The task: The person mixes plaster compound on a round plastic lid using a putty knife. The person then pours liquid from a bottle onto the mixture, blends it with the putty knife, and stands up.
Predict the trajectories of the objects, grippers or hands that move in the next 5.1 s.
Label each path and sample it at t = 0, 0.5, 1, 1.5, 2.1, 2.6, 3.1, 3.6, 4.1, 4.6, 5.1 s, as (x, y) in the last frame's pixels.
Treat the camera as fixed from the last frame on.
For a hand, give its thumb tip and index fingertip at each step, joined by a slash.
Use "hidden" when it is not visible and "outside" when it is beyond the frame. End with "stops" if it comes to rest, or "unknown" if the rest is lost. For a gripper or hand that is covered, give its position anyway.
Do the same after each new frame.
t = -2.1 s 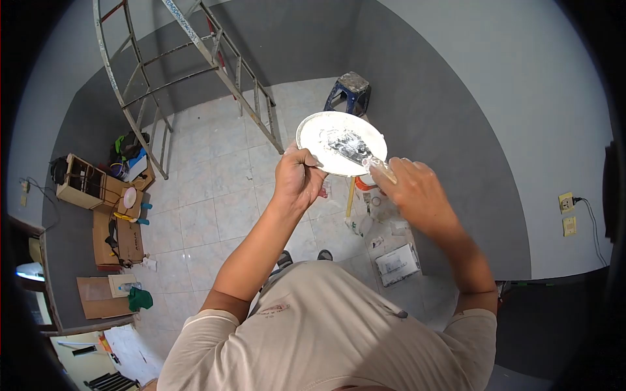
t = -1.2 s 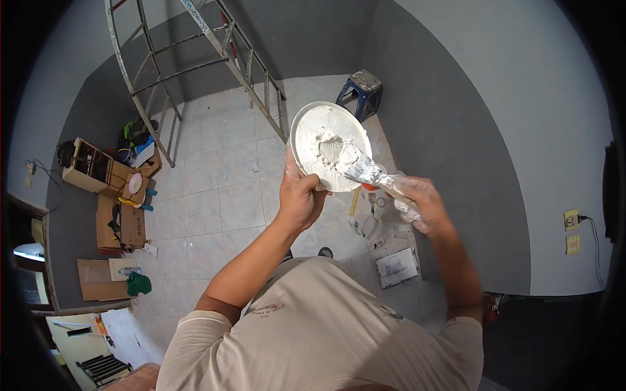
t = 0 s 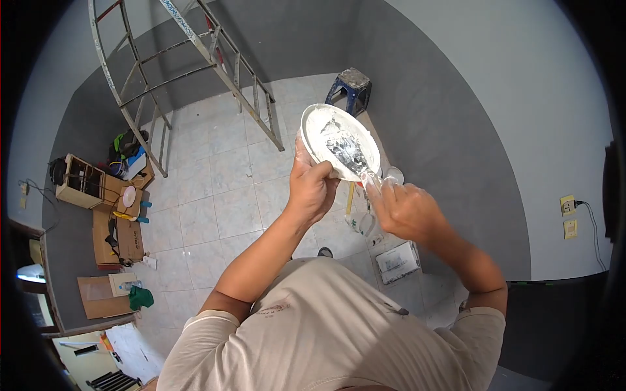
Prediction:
round white plastic lid with plaster: (339, 143) (333, 138) (328, 130) (337, 136) (358, 168) (358, 131) (339, 123) (328, 145) (327, 145) (337, 150) (339, 155)
putty knife with wooden handle: (359, 168) (404, 152) (373, 169) (384, 156) (399, 141) (360, 108) (352, 140) (387, 149) (362, 179) (368, 166) (365, 141)
left hand: (334, 169)/(321, 121) (313, 165)/(312, 123) (321, 172)/(297, 118) (325, 179)/(303, 123) (323, 183)/(340, 134) (336, 146)/(347, 111) (318, 132)/(326, 108) (312, 174)/(315, 139) (315, 187)/(312, 146) (330, 195)/(316, 148) (323, 191)/(315, 141)
right hand: (386, 199)/(373, 181) (425, 166)/(420, 152) (398, 180)/(383, 179) (404, 163)/(392, 160) (419, 127)/(410, 126) (377, 116)/(371, 110) (377, 168)/(364, 151) (409, 156)/(403, 149) (385, 192)/(375, 185) (390, 179)/(380, 171) (398, 171)/(392, 149)

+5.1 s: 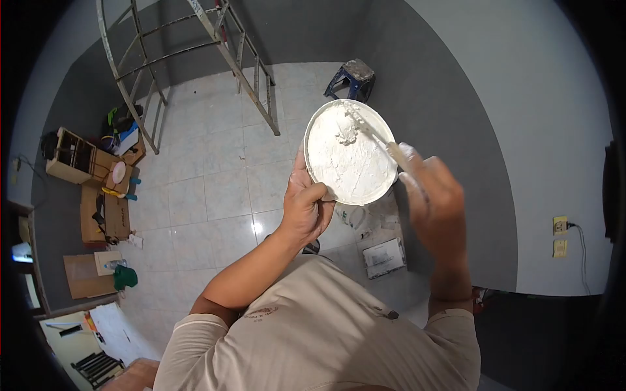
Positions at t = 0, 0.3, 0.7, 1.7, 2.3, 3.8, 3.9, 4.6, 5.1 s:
round white plastic lid with plaster: (350, 152) (341, 141) (321, 127) (340, 159) (357, 204) (349, 147) (350, 148) (363, 150) (375, 153)
putty knife with wooden handle: (381, 143) (356, 160) (371, 149) (388, 172) (404, 151) (393, 170) (395, 172) (418, 154) (393, 157)
left hand: (330, 190)/(325, 135) (325, 180)/(313, 123) (301, 159)/(292, 111) (309, 205)/(315, 154) (317, 198)/(345, 172) (313, 150)/(335, 131) (316, 150)/(337, 131) (337, 183)/(340, 128) (343, 186)/(356, 140)
right hand: (412, 178)/(409, 155) (377, 203)/(370, 181) (407, 186)/(403, 162) (413, 184)/(402, 174) (423, 139)/(412, 132) (422, 198)/(422, 178) (421, 198)/(422, 177) (433, 192)/(432, 177) (412, 201)/(413, 179)

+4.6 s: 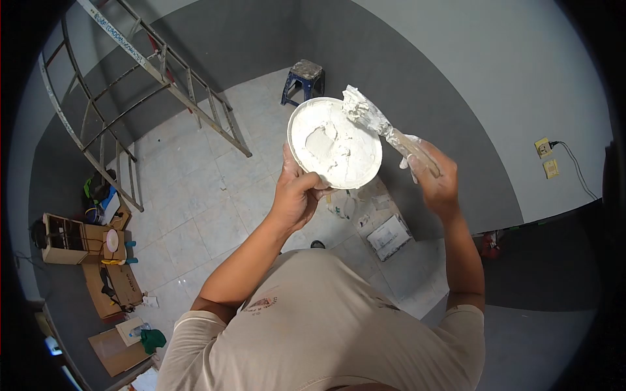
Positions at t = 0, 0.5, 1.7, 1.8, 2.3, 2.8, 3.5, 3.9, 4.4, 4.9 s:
round white plastic lid with plaster: (335, 143) (346, 142) (343, 128) (347, 133) (352, 138) (348, 141) (347, 138) (362, 147) (334, 144) (320, 141)
putty knife with wooden handle: (385, 130) (364, 141) (406, 160) (409, 162) (416, 167) (424, 171) (442, 144) (430, 141) (399, 148) (368, 167)
left hand: (321, 181)/(308, 131) (328, 182)/(325, 136) (317, 159)/(317, 137) (323, 160)/(322, 139) (326, 162)/(326, 140) (320, 162)/(321, 142) (325, 172)/(330, 140) (352, 179)/(349, 147) (334, 169)/(321, 139) (321, 159)/(317, 139)
right hand: (410, 159)/(404, 146) (394, 173)/(388, 153) (439, 181)/(434, 169) (440, 183)/(436, 171) (445, 186)/(441, 174) (449, 189)/(446, 177) (461, 167)/(449, 152) (449, 150)/(441, 138) (418, 153)/(411, 144) (390, 168)/(380, 173)

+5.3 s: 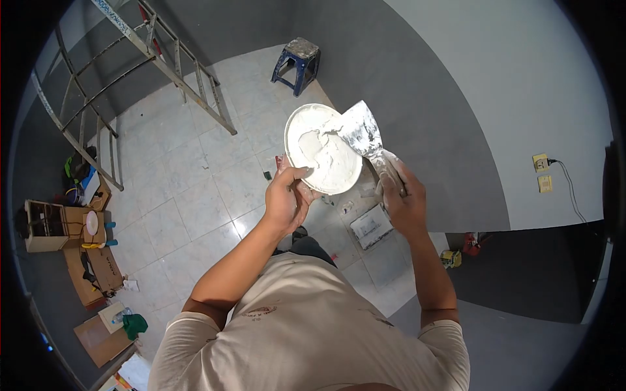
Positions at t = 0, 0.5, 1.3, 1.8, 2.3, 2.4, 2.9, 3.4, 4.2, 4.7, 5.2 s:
round white plastic lid with plaster: (323, 149) (297, 167) (279, 191) (277, 182) (288, 170) (287, 168) (287, 162) (280, 166) (303, 176) (310, 172) (312, 173)
putty knife with wooden handle: (373, 149) (335, 188) (300, 183) (289, 190) (307, 203) (312, 205) (352, 175) (299, 190) (308, 190) (313, 186) (314, 186)
clear plastic bottle with red neck ring: (336, 193) (336, 193) (336, 193) (336, 193) (336, 193) (336, 193) (336, 193) (336, 193) (336, 193) (350, 173) (333, 178)
left hand: (301, 166)/(310, 145) (264, 183)/(282, 156) (248, 174)/(269, 169) (241, 150)/(261, 162) (243, 153)/(263, 149) (243, 149)/(265, 147) (237, 163)/(265, 150) (247, 172)/(261, 166) (287, 173)/(293, 172) (296, 166)/(300, 167) (297, 165)/(301, 167)
right hand: (386, 179)/(384, 163) (373, 220)/(363, 203) (314, 189)/(322, 185) (326, 217)/(309, 200) (335, 234)/(326, 220) (345, 233)/(336, 220) (378, 190)/(372, 181) (334, 189)/(330, 183) (350, 182)/(363, 181) (348, 173)/(358, 170) (332, 181)/(334, 167)

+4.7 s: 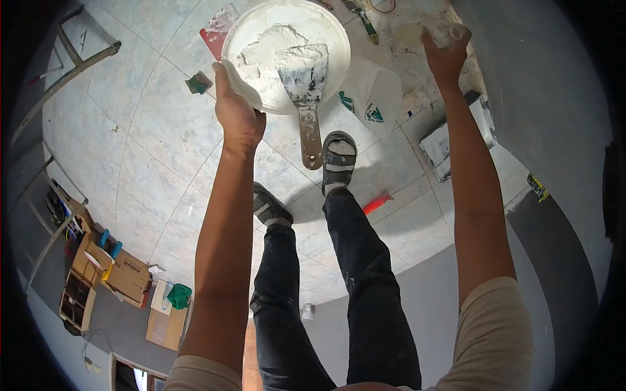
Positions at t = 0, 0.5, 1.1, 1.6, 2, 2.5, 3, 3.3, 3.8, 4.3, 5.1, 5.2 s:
round white plastic lid with plaster: (286, 56) (290, 60) (285, 67) (287, 72) (289, 75) (301, 76) (297, 81) (296, 85) (296, 89) (302, 90) (306, 99) (307, 96)
putty knife with wooden handle: (307, 101) (309, 109) (300, 126) (301, 131) (300, 134) (309, 135) (304, 139) (302, 143) (304, 147) (309, 148) (309, 157) (311, 155)
clear plastic bottle with red neck ring: (430, 36) (379, 73) (346, 92) (335, 99) (335, 100) (339, 105) (339, 107) (338, 111) (336, 114) (336, 120) (338, 132) (338, 132)
left hand: (215, 65)/(243, 51) (213, 65)/(243, 51) (202, 73)/(238, 62) (207, 78)/(235, 70) (211, 78)/(240, 68) (236, 90)/(238, 70) (225, 87)/(238, 76) (224, 87)/(236, 78) (225, 94)/(235, 81) (234, 102)/(238, 82) (236, 105)/(237, 87) (238, 105)/(240, 89)
right hand: (420, 31)/(450, 25) (377, 92)/(378, 30) (363, 111)/(332, 55) (352, 117)/(314, 54) (354, 118)/(312, 58) (355, 117)/(310, 59) (357, 124)/(317, 63) (357, 127)/(317, 67) (356, 132)/(315, 71) (357, 140)/(314, 77) (359, 153)/(320, 91) (360, 152)/(321, 90)

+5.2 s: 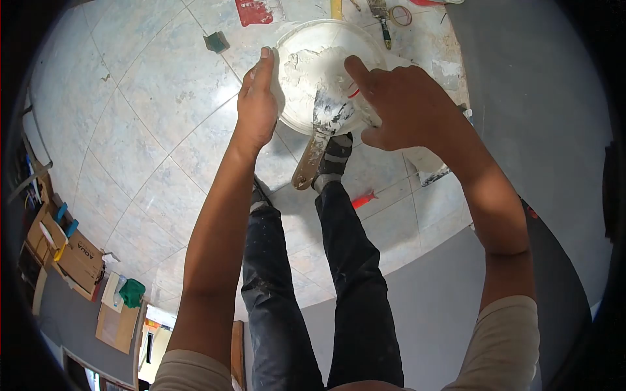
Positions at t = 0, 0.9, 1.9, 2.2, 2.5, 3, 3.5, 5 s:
round white plastic lid with plaster: (331, 76) (293, 62) outside hidden hidden hidden hidden hidden
putty knife with wooden handle: (321, 132) (303, 112) hidden hidden hidden hidden hidden hidden
clear plastic bottle with red neck ring: (365, 106) (457, 65) hidden hidden hidden hidden hidden hidden
left hand: (264, 66)/(265, 56) (222, 54)/(248, 47) unknown
right hand: (380, 128)/(358, 66) (453, 60)/(484, 74) outside/(561, 318) unknown

